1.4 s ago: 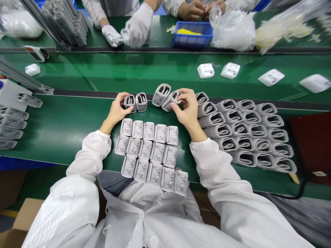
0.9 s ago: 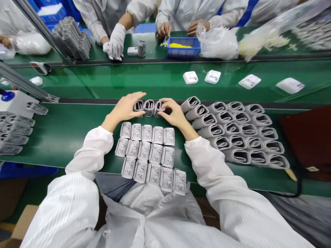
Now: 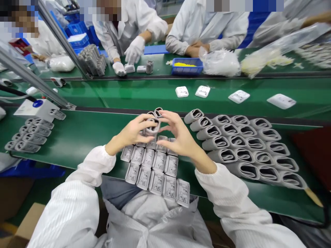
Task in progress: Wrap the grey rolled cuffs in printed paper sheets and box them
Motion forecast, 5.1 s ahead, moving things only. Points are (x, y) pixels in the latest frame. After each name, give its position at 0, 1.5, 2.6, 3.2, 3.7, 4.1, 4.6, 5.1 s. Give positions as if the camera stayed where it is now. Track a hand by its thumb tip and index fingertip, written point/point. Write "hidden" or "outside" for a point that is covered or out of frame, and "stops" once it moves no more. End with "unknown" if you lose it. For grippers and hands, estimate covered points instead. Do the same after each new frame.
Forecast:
small grey printed cuff: (162, 143) (162, 143) (162, 143) (162, 143) (162, 143) (162, 143) (162, 143) (166, 137)
left hand: (152, 137)/(155, 126) (144, 128)/(143, 117) (139, 110)/(141, 110) (140, 110)/(141, 111) (140, 110)/(141, 111) (139, 111)/(141, 111) (136, 125)/(136, 124) (134, 126)/(134, 127)
right hand: (155, 142)/(158, 115) (159, 120)/(160, 111) (157, 128)/(164, 110) (157, 129)/(164, 110) (157, 129)/(164, 110) (156, 129)/(163, 111) (176, 133)/(177, 136) (177, 131)/(182, 139)

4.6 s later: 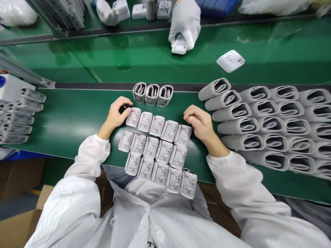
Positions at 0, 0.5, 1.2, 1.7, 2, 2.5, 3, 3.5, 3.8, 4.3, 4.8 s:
small grey printed cuff: (133, 117) (134, 116) (134, 117) (136, 116) (139, 117) (39, 125) (32, 113) stops
small grey printed cuff: (145, 122) (146, 117) (147, 119) (149, 117) (152, 119) (164, 124) (162, 122) (138, 112) (136, 113) (140, 114) (139, 114)
small grey printed cuff: (157, 125) (159, 119) (159, 120) (162, 119) (167, 121) (177, 126) (176, 124) (150, 112) stops
small grey printed cuff: (169, 130) (172, 122) (172, 122) (175, 122) (180, 123) (187, 125) (193, 126) (163, 113) (162, 117) stops
small grey printed cuff: (183, 135) (185, 125) (185, 125) (190, 124) (197, 122) (197, 122) (207, 128) (178, 114) (176, 117) stops
left hand: (132, 107)/(132, 104) (130, 108)/(130, 110) (127, 108)/(130, 110) (136, 121)/(132, 114) (138, 127)/(135, 124) (38, 119)/(35, 126) (71, 111)/(61, 106) (138, 118)/(138, 104) (135, 114)/(138, 102) (138, 116)/(137, 106) (137, 116)/(137, 105)
right hand: (185, 116)/(185, 119) (186, 112)/(191, 121) (194, 111)/(194, 122) (187, 118)/(190, 116) (145, 125)/(146, 117) (169, 131)/(166, 114) (194, 133)/(195, 117) (174, 115)/(176, 103) (176, 114)/(174, 105) (179, 113)/(176, 105) (180, 113)/(175, 104)

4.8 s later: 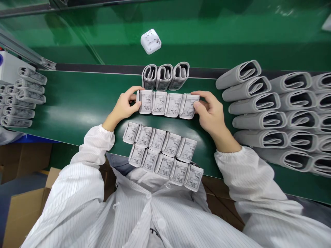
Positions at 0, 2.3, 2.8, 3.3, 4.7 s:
small grey printed cuff: (145, 101) (143, 100) (143, 101) (144, 102) (133, 108)
small grey printed cuff: (159, 103) (160, 102) (160, 102) (160, 102) (160, 110)
small grey printed cuff: (173, 105) (175, 103) (175, 103) (175, 103) (179, 115)
left hand: (144, 103)/(144, 91) (140, 107)/(142, 88) (138, 110)/(141, 88) (139, 111)/(143, 88) (121, 120)/(129, 91)

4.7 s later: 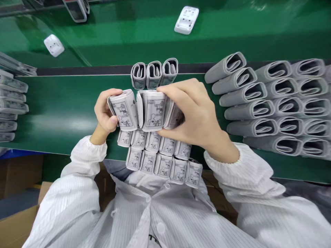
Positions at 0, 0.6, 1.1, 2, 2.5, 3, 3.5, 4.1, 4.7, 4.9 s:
small grey printed cuff: (124, 110) (126, 107) (132, 102) (129, 101) (125, 102) (128, 105) (129, 105) (131, 101) (125, 106) (121, 109)
small grey printed cuff: (152, 110) (151, 107) (151, 101) (147, 100) (146, 101) (149, 104) (150, 104) (148, 100) (147, 109) (148, 112)
small grey printed cuff: (172, 114) (171, 111) (168, 101) (164, 102) (164, 101) (165, 103) (166, 103) (165, 100) (159, 112) (164, 114)
left hand: (112, 124)/(118, 93) (115, 119)/(118, 93) (125, 108)/(126, 91) (121, 103)/(125, 88) (117, 105)/(119, 88) (120, 110)/(121, 90) (121, 111)/(122, 89) (125, 109)/(126, 85) (119, 115)/(123, 90) (110, 120)/(121, 92)
right hand: (157, 122)/(155, 91) (151, 124)/(154, 83) (166, 116)/(174, 86) (170, 116)/(187, 86) (168, 115)/(182, 85) (166, 116)/(174, 89) (167, 115)/(177, 88) (168, 113)/(180, 87) (143, 129)/(140, 91) (141, 131)/(138, 97)

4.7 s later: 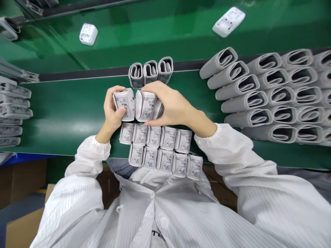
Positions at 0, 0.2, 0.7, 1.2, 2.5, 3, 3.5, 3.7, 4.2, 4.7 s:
small grey printed cuff: (125, 105) (122, 108) (120, 112) (125, 111) (104, 93) (128, 99) (128, 99) (128, 99) (128, 99) (138, 99)
small grey printed cuff: (146, 106) (144, 109) (145, 110) (149, 109) (152, 104) (142, 128) (33, 136) (21, 132) (21, 121) (21, 121)
small grey printed cuff: (158, 109) (162, 110) (162, 113) hidden (164, 116) (160, 117) (188, 109) (187, 112) (169, 104) (153, 99)
small grey printed cuff: hidden hidden hidden hidden hidden hidden hidden hidden (184, 105) (168, 100)
left hand: (119, 114)/(123, 90) (111, 118)/(121, 92) (113, 128)/(115, 96) (118, 128)/(119, 98) (96, 104)/(97, 83) (157, 148)/(160, 124) (45, 128)/(34, 127) (37, 125)/(20, 125) (118, 112)/(106, 90) (149, 106)/(142, 90)
right hand: (143, 126)/(138, 90) (141, 128)/(137, 95) (145, 136)/(136, 102) (147, 107)/(135, 98) (146, 101)/(146, 95) (136, 146)/(145, 114) (174, 117)/(181, 91) (179, 124)/(179, 90) (175, 109)/(172, 93) (161, 110)/(160, 88)

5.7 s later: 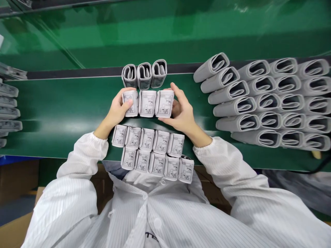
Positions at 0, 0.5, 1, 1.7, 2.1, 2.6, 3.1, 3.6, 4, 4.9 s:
small grey printed cuff: (130, 103) (130, 103) (128, 102) (130, 102) (127, 91) stops
small grey printed cuff: (147, 103) (146, 103) (146, 103) (147, 101) (142, 91) stops
small grey printed cuff: (164, 103) (164, 103) (164, 103) (165, 102) (157, 92) stops
small grey printed cuff: (119, 136) (119, 136) (119, 136) (119, 136) (119, 136) (121, 120) (125, 117) (127, 120) stops
small grey printed cuff: (133, 138) (133, 138) (133, 138) (133, 138) (133, 138) (135, 121) (139, 115) (140, 119) stops
small grey printed cuff: (147, 140) (147, 140) (147, 140) (147, 140) (147, 140) (149, 121) (153, 114) (155, 118) stops
small grey printed cuff: (161, 143) (161, 143) (161, 143) (161, 143) (161, 143) (163, 122) (168, 113) (170, 117) stops
small grey printed cuff: (176, 145) (176, 145) (176, 145) (176, 145) (176, 145) (178, 124) (183, 114) (185, 117) stops
left hand: (130, 101)/(134, 91) (128, 100)/(132, 89) (129, 101)/(132, 88) (131, 109)/(132, 87) (120, 126)/(122, 113) (125, 115)/(120, 112) (121, 108)/(120, 109) (123, 108)/(120, 111) (122, 108)/(118, 111) (121, 108)/(117, 111)
right hand: (156, 120)/(164, 82) (158, 121)/(162, 82) (159, 121)/(161, 85) (157, 120)/(164, 88) (169, 129)/(176, 121) (174, 117)/(182, 116) (187, 99)/(190, 108) (186, 99)/(194, 111) stops

